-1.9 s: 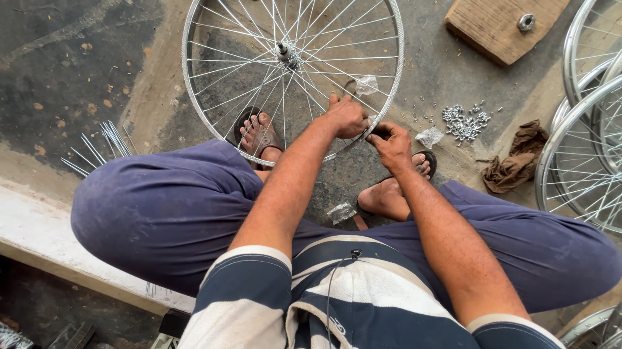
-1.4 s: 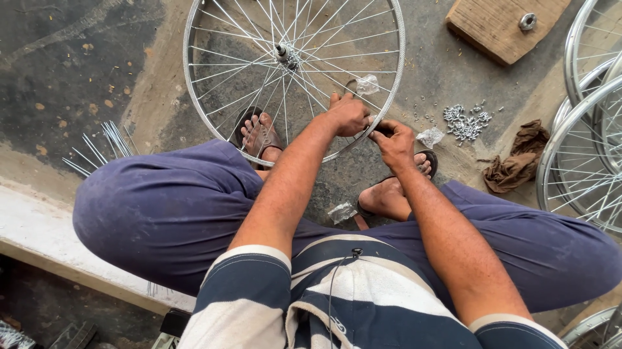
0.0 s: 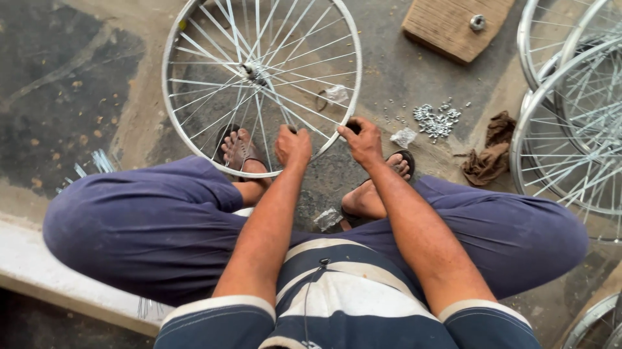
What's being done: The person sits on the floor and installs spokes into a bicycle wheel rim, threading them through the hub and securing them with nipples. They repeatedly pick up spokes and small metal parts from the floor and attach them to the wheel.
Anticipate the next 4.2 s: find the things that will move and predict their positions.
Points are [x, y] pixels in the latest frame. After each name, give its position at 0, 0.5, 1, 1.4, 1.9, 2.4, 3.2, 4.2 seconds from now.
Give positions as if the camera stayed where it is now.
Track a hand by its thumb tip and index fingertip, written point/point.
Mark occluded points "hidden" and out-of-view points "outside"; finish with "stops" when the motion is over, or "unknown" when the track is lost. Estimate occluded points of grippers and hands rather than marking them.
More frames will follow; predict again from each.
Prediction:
left hand: [302, 132]/[293, 132] [329, 136]/[318, 132] [337, 119]/[326, 115] [337, 119]/[327, 115] [338, 118]/[328, 114] [340, 116]/[331, 112] stops
right hand: [340, 128]/[344, 124] [353, 116]/[355, 110] [405, 121]/[409, 116] [403, 120]/[407, 117] [405, 112]/[408, 105] [404, 116]/[409, 113] [452, 96]/[460, 97] [399, 72]/[403, 59]

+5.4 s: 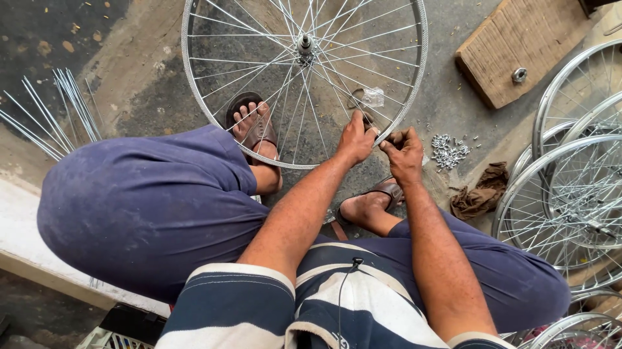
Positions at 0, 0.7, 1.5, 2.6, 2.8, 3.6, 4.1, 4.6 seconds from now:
left hand: [373, 129]/[366, 120] [373, 129]/[367, 121] [379, 134]/[384, 122] stops
right hand: [382, 143]/[397, 140] [383, 141]/[397, 140] [383, 139]/[385, 132] [382, 141]/[386, 133] [382, 142]/[385, 134] [385, 140]/[387, 132] stops

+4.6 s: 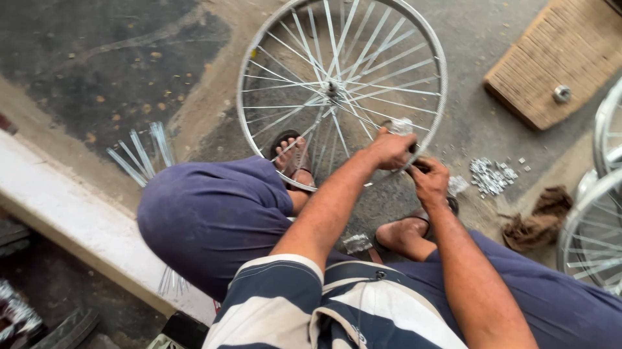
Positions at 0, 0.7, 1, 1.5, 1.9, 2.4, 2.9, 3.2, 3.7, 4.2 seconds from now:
left hand: [410, 160]/[412, 148] [346, 122]/[336, 121] [352, 98]/[351, 106] [341, 143]/[334, 115] [370, 166]/[354, 152] [387, 165]/[375, 165] [399, 160]/[390, 158] stops
right hand: [408, 164]/[411, 158] [411, 158]/[408, 153] [410, 159]/[407, 155] [414, 151]/[410, 152] [419, 153]/[414, 154] [426, 155]/[423, 153] [461, 186]/[466, 181] [461, 185]/[461, 182] [467, 168]/[466, 167] [516, 179]/[514, 175]

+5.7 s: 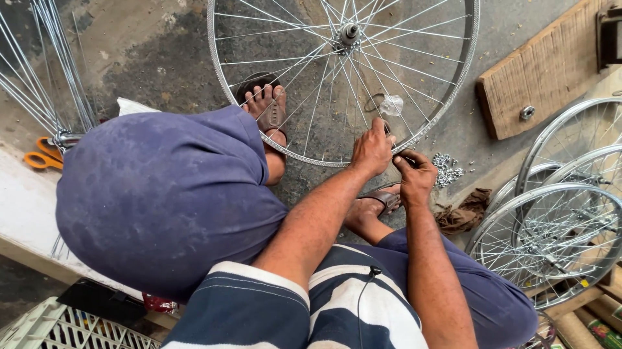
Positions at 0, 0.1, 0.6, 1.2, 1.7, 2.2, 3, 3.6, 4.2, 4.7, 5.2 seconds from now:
silver spoked bicycle wheel with yellow sticker: [345, 41] [345, 41] [346, 41] [348, 31] [351, 52] [358, 51] [357, 51] [356, 54] [357, 53] [370, 42] [370, 46]
left hand: [394, 136]/[381, 127] [394, 136]/[382, 128] [395, 136]/[383, 129] [397, 130]/[386, 115] [393, 133]/[385, 125] [395, 134]/[388, 127] [393, 136]/[386, 129] [394, 142]/[388, 126] [396, 144]/[386, 125] [394, 139]/[380, 121] [396, 146]/[387, 125]
right hand: [396, 159]/[400, 152] [397, 156]/[404, 150] [400, 152]/[412, 153] [397, 148]/[404, 141] [398, 152]/[403, 147] [404, 151]/[405, 147] [399, 154]/[402, 148] [403, 154]/[407, 148] [396, 157]/[394, 149] [401, 155]/[405, 150] [429, 168]/[433, 165]

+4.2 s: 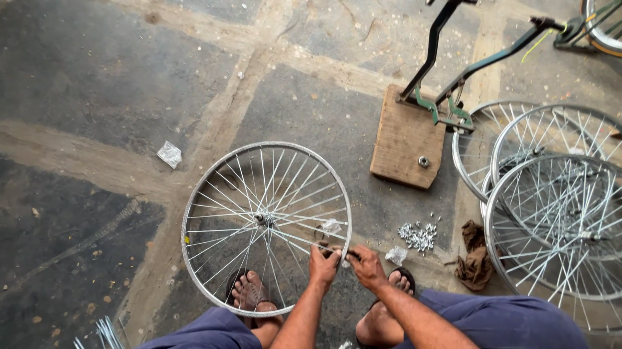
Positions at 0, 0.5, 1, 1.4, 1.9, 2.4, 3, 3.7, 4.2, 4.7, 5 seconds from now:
silver spoked bicycle wheel with yellow sticker: [266, 226] [267, 216] [267, 218] [264, 221] [264, 216] [263, 215] [270, 216] [256, 211] [259, 221] [257, 219] [255, 227]
left hand: [340, 251]/[326, 243] [337, 248]/[321, 244] [337, 252]/[323, 244] [336, 251]/[320, 245] [336, 246]/[320, 240] [335, 248]/[321, 240] [338, 249]/[324, 246] [308, 262]/[291, 256] [315, 261]/[303, 256] [322, 251]/[310, 247] [322, 247]/[310, 238]
right hand: [347, 258]/[342, 254] [348, 255]/[349, 248] [402, 238]/[403, 233] [380, 244]/[377, 241] [375, 243]/[373, 241] [383, 233]/[382, 230] [435, 221]/[444, 225] [389, 193]/[395, 196] [366, 205]/[364, 200] [337, 256]/[335, 251] [336, 250]/[334, 246]

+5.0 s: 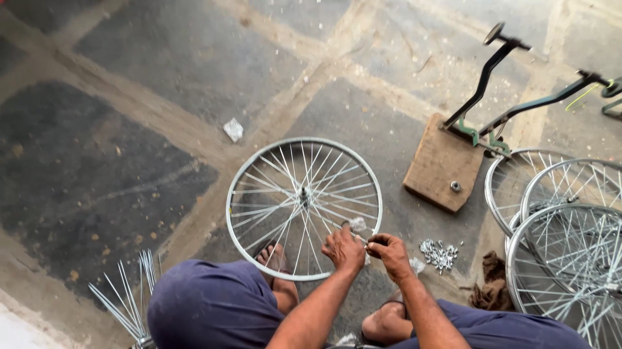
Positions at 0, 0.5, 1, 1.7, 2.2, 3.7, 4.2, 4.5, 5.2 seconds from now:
left hand: [359, 237]/[350, 227] [367, 242]/[366, 240] [372, 245]/[370, 242] [374, 246]/[374, 242] [368, 240]/[366, 238] [360, 242]/[354, 240] [359, 240]/[352, 240] [359, 239]/[353, 239] [353, 233]/[351, 234]

